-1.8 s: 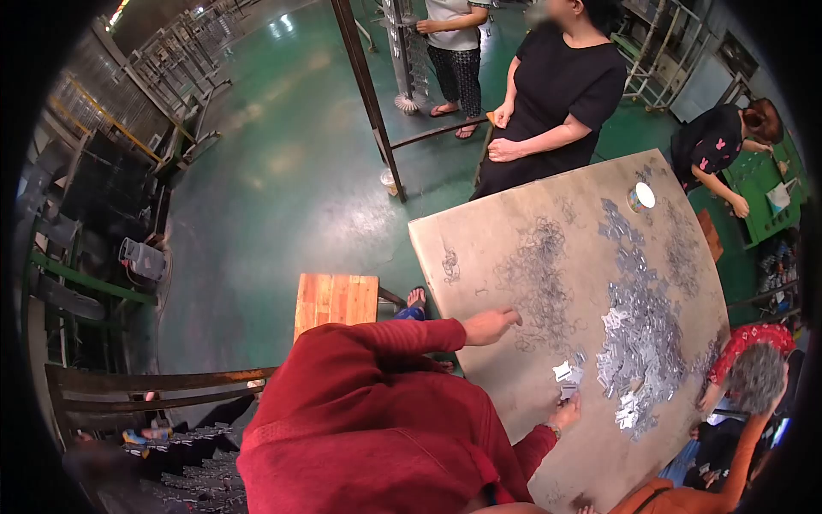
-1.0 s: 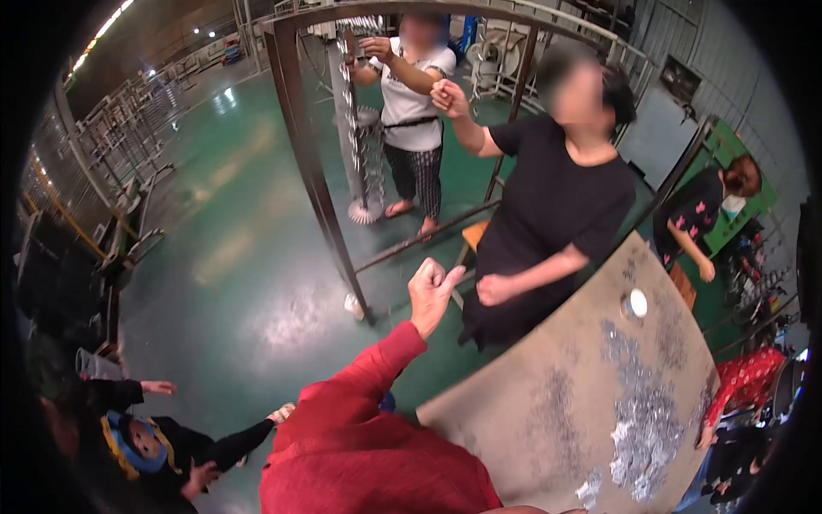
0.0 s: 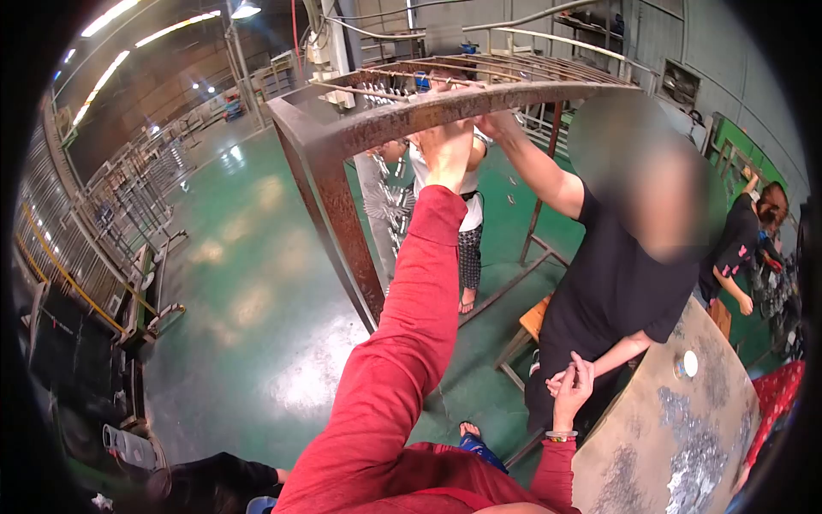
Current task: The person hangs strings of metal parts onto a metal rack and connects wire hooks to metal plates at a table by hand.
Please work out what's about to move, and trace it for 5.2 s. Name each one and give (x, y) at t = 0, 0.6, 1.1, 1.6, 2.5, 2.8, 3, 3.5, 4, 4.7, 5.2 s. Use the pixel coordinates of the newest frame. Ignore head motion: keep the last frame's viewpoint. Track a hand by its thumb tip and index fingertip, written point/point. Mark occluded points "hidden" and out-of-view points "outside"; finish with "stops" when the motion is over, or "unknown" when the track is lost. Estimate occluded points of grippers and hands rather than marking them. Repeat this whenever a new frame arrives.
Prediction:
string of metal plates on wire hooks: hidden hidden hidden (440, 164) (431, 187) (439, 170) (445, 164) (446, 165) (445, 164) (438, 166) (454, 153)
left hand: (474, 108)/(455, 91) (434, 116)/(431, 105) (435, 103)/(435, 90) (431, 153)/(429, 144) (423, 172)/(420, 168) (431, 156)/(430, 150) (438, 150)/(438, 145) (441, 150)/(441, 147) (440, 151)/(439, 148) (447, 96)/(429, 84) (441, 116)/(435, 114)
right hand: (572, 368)/(573, 356) (579, 324)/(575, 317) (542, 321)/(538, 315) (475, 245)/(461, 233) (438, 128)/(427, 129) (439, 127)/(426, 120) (436, 121)/(426, 117) (440, 123)/(438, 123) (449, 123)/(447, 125) (433, 127)/(426, 129) (445, 122)/(436, 127)

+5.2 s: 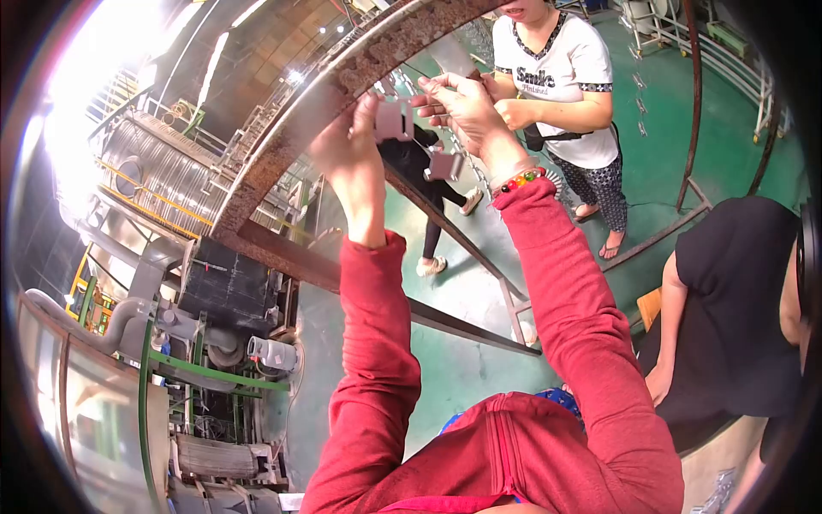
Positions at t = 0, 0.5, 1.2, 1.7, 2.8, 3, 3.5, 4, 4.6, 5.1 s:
string of metal plates on wire hooks: (417, 141) (432, 162) (440, 155) (427, 159) (418, 141) (438, 159) (437, 186) (448, 174) (433, 140) (443, 169)
left hand: (371, 102)/(370, 99) (401, 126)/(399, 124) (405, 121)/(403, 119) (398, 123)/(396, 121) (366, 84)/(357, 71) (376, 99)/(370, 96) (397, 124)/(396, 121) (399, 116)/(396, 114) (373, 75)/(353, 83) (369, 60)/(351, 60)
right hand: (425, 83)/(423, 90) (405, 85)/(401, 87) (413, 81)/(405, 86) (410, 79)/(403, 86) (426, 74)/(423, 80) (414, 74)/(410, 80) (401, 89)/(398, 93) (408, 84)/(399, 89) (409, 91)/(402, 92) (409, 74)/(404, 76)

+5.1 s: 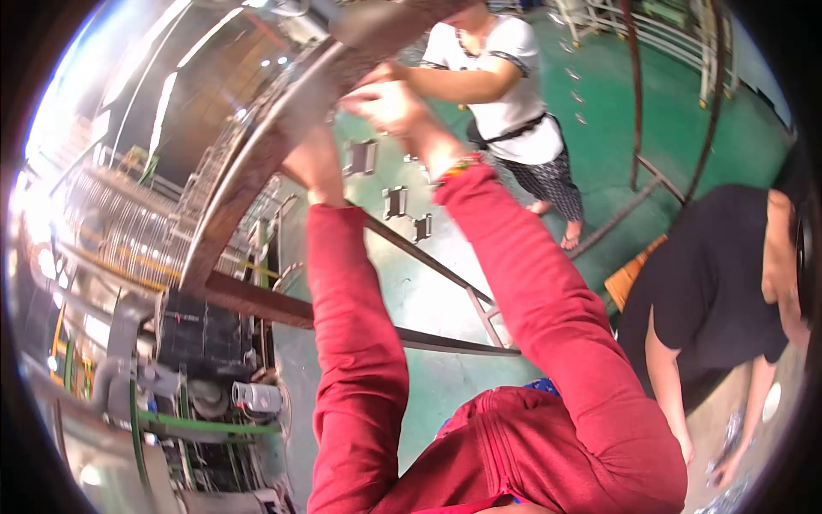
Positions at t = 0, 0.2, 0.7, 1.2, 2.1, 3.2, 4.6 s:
string of metal plates on wire hooks: (389, 193) (387, 178) (403, 198) (388, 181) (390, 187) (399, 174) (412, 204)
left hand: (308, 97)/(291, 98) (309, 116)/(304, 109) (337, 141)/(333, 136) (335, 139)/(334, 137) (336, 141)/(334, 137) (305, 99)/(290, 98) (333, 138)/(332, 133)
right hand: (346, 105)/(343, 108) (391, 81)/(384, 81) (339, 105)/(341, 110) (338, 111)/(338, 109) (332, 115)/(336, 105) (331, 114)/(328, 117) (336, 109)/(338, 108)

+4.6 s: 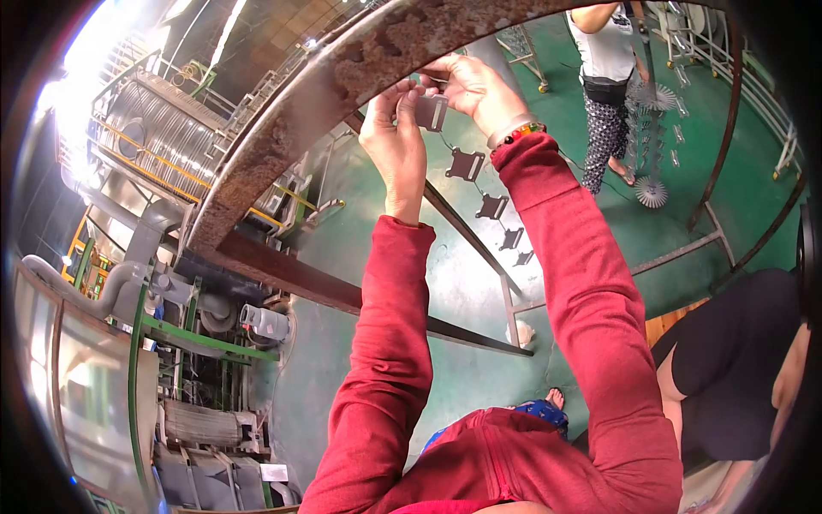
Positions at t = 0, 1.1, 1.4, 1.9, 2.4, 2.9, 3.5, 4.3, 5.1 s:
string of metal plates on wire hooks: (485, 199) (491, 195) (483, 192) (491, 178) (475, 203) (475, 183) (483, 178) (501, 185) (520, 236)
left hand: (409, 94)/(408, 88) (418, 88)/(419, 81) (415, 85)/(418, 78) (412, 81)/(415, 74) (407, 91)/(408, 83) (409, 95)/(408, 89) (373, 40)/(360, 30) (442, 58)/(443, 47) (534, 117)/(532, 108)
right hand: (419, 61)/(421, 60) (424, 52)/(425, 52) (425, 50)/(428, 52) (425, 49)/(422, 53) (421, 55)/(421, 57) (418, 51)/(422, 56) (416, 62)/(416, 59) (531, 63)/(524, 36) (544, 128)/(546, 107)

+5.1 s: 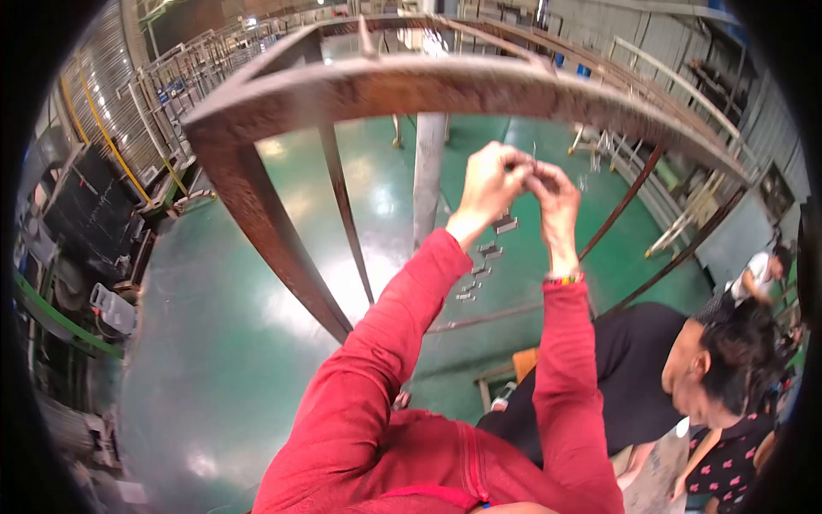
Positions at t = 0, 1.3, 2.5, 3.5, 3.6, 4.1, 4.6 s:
string of metal plates on wire hooks: (489, 251) (557, 206) (546, 179) (554, 191) stops
short string of metal plates on wire hooks: hidden hidden hidden (434, 222) (435, 221) (444, 230) (460, 266)
metal plate with wire hook: hidden hidden hidden hidden hidden (484, 78) (485, 220)
left hand: (528, 168)/(527, 162) (454, 43)/(449, 37) (417, 148)/(418, 143) (422, 215)/(425, 207) (424, 212)/(428, 204) (434, 218)/(438, 211) (459, 256)/(463, 249)
right hand: (528, 177)/(532, 164) (584, 152)/(579, 147) (614, 90)/(605, 91) (446, 38)/(441, 33) (445, 37)/(442, 34) (490, 66)/(486, 60) (479, 199)/(479, 200)

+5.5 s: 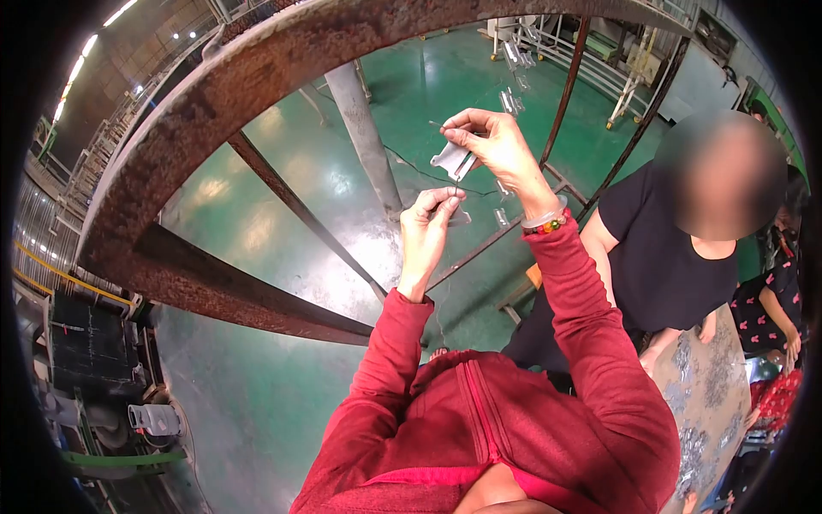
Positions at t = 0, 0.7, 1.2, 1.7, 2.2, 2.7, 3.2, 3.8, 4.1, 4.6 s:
short string of metal plates on wire hooks: (460, 216) (432, 187) (395, 175) (380, 185) (384, 183) (398, 179) (430, 188) (410, 152) (408, 158) (400, 158)
metal plate with wire hook: (453, 159) (431, 153) hidden hidden hidden hidden hidden hidden hidden hidden
metal plate with wire hook: hidden hidden hidden (316, 1) outside (358, 51) (413, 126) (405, 122) hidden hidden
left hand: (454, 201)/(459, 194) (419, 132)/(413, 121) (376, 163)/(379, 161) (369, 172)/(368, 169) (372, 165)/(371, 161) (382, 162)/(379, 159) (416, 162)/(417, 160) (400, 135)/(379, 119) (400, 117)/(393, 110) (392, 145)/(390, 135)
right hand: (447, 133)/(445, 132) (431, 135)/(437, 112) (395, 17)/(384, 9) outside outside (382, 33)/(373, 20) (405, 93)/(402, 96) (410, 103)/(405, 101) (404, 124)/(406, 117) outside

